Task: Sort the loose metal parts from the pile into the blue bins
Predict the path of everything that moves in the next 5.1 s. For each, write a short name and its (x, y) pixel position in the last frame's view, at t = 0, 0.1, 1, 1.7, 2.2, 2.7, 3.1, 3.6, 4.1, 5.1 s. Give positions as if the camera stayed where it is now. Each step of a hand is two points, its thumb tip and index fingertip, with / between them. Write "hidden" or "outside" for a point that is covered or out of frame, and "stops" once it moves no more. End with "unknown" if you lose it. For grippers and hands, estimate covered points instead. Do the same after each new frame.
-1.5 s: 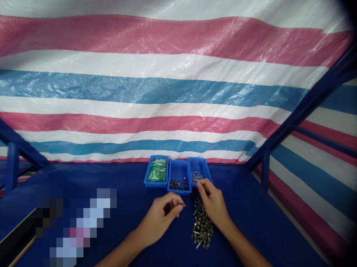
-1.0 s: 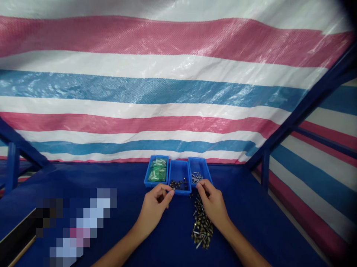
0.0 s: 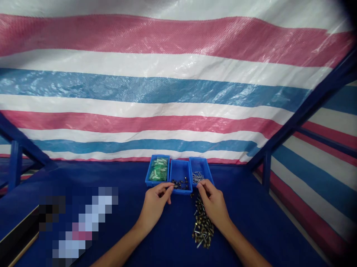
small brass-coloured screw: hidden hidden hidden hidden hidden hidden (180, 204) (179, 201) (171, 188) (173, 187)
left hand: (173, 186)/(174, 186) (174, 187)/(174, 185) (196, 247)/(205, 230) (185, 220)/(191, 210) (183, 212)/(183, 213) (180, 207)/(184, 205) (180, 206)/(183, 205) (176, 202)/(184, 198) (170, 190)/(170, 187) (169, 191)/(176, 189)

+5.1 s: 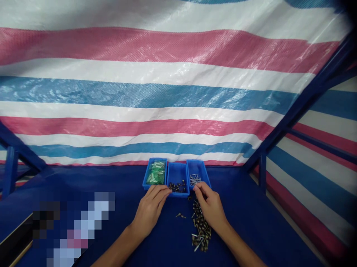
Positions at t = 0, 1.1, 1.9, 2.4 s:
left hand: (166, 195)/(173, 192) (184, 226)/(191, 223) (177, 216)/(175, 212) (176, 216)/(176, 215)

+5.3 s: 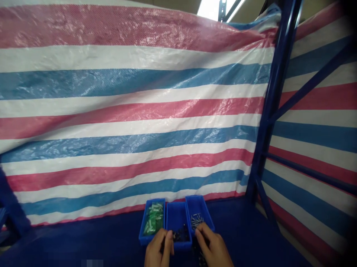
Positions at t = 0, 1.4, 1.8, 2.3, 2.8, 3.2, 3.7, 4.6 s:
small brass-coloured screw: hidden hidden hidden outside (187, 259) (184, 253) stops
left hand: (170, 233)/(172, 250) outside outside outside (185, 261)/(188, 259) (183, 256)/(185, 252) (181, 256)/(185, 249) (181, 254)/(187, 249)

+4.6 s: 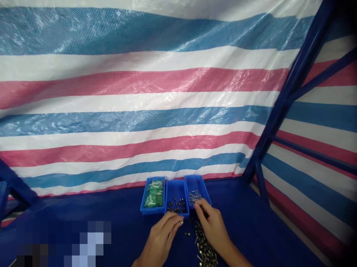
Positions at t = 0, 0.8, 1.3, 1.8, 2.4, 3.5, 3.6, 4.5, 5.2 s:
small brass-coloured screw: (181, 222) (174, 214) (169, 205) (171, 208) hidden hidden hidden hidden hidden
left hand: (179, 225)/(185, 220) (170, 215)/(175, 211) (169, 208)/(169, 208) (170, 209)/(169, 210) outside/(192, 237) (187, 238)/(192, 237) (191, 244)/(196, 231) (189, 237)/(194, 236) (183, 239)/(191, 235)

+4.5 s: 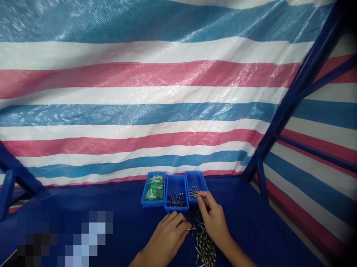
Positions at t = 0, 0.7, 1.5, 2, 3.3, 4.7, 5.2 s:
small brass-coloured screw: hidden hidden (184, 219) (180, 213) (181, 217) (174, 203) (172, 202)
left hand: (188, 230)/(193, 229) (182, 231)/(190, 228) (182, 222)/(189, 221) (177, 217)/(183, 210) (178, 217)/(180, 218) (171, 206)/(175, 202) (170, 204)/(173, 204)

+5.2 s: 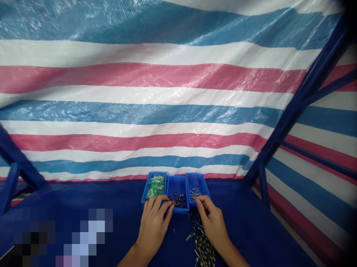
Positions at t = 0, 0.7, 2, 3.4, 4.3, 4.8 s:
left hand: (171, 205)/(173, 205) (184, 225)/(189, 220) (190, 238)/(194, 226) (182, 223)/(188, 218) (184, 225)/(183, 223) (186, 229)/(183, 226)

